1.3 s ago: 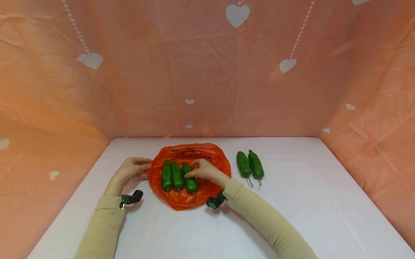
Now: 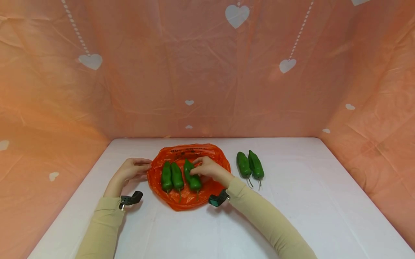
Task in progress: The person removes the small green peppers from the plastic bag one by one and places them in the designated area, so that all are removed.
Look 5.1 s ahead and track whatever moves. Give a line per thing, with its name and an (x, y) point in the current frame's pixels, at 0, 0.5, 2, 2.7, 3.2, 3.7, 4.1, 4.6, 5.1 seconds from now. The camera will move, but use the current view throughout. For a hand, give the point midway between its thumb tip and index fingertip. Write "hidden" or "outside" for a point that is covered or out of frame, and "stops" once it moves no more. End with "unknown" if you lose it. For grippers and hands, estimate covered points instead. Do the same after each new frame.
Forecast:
small green pepper: (193, 177) (192, 171) (213, 156) (231, 151) (242, 149) (254, 151) (258, 155) (264, 157) (267, 160)
right hand: (187, 169) (187, 164) (211, 149) (228, 144) (239, 142) (251, 144) (256, 148) (262, 151) (265, 154)

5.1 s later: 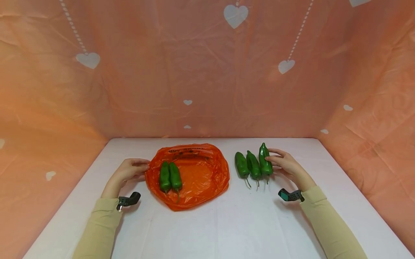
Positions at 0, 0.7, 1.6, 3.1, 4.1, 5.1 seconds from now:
small green pepper: (265, 160) (267, 164) (266, 166) (264, 167) stops
right hand: (263, 154) (265, 157) (262, 159) (263, 160) (264, 145) (228, 144)

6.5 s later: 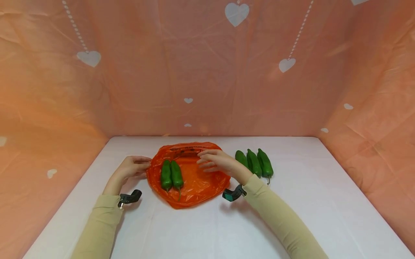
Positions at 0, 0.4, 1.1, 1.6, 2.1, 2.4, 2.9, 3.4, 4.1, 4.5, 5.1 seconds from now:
small green pepper: (176, 176) (176, 176) (176, 176) (176, 176) (176, 176) (177, 176) (177, 175) (179, 173) (182, 173) (184, 172) (187, 167)
right hand: (196, 156) (188, 161) (180, 165) (177, 167) (174, 169) (173, 168) (173, 170) (175, 169) (178, 168) (181, 167) (184, 164)

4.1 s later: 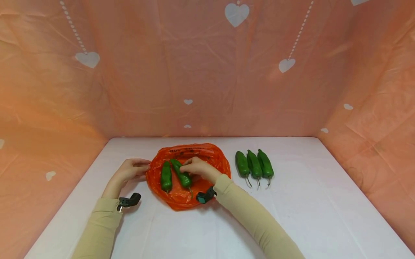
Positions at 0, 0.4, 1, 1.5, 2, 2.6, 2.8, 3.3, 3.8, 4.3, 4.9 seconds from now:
small green pepper: (182, 174) (183, 173) (187, 169) (195, 164) (206, 156) (219, 152) (224, 151) (232, 149) (238, 148) (246, 147) (256, 148)
right hand: (177, 170) (180, 169) (183, 165) (191, 160) (203, 152) (217, 149) (221, 147) (230, 145) (237, 145) (244, 144) (255, 144)

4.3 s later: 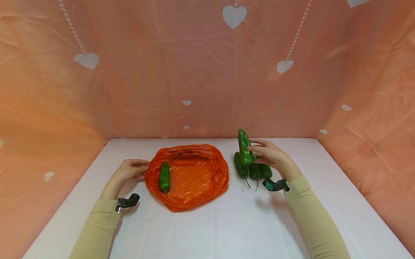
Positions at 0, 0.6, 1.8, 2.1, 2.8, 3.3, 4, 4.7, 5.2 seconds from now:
small green pepper: (245, 147) (255, 148) (274, 156) (275, 157) (276, 161) (277, 163) stops
right hand: (244, 144) (254, 145) (273, 153) (275, 154) (275, 158) (275, 161) (274, 162) (275, 160) (279, 156)

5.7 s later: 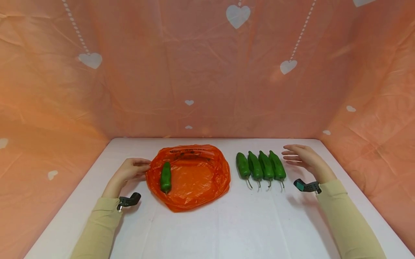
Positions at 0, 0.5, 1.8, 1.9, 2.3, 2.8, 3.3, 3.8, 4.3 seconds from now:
right hand: (282, 147) (266, 140) (218, 147) (214, 149) (203, 152) (191, 156) (179, 164) (172, 168) (165, 171)

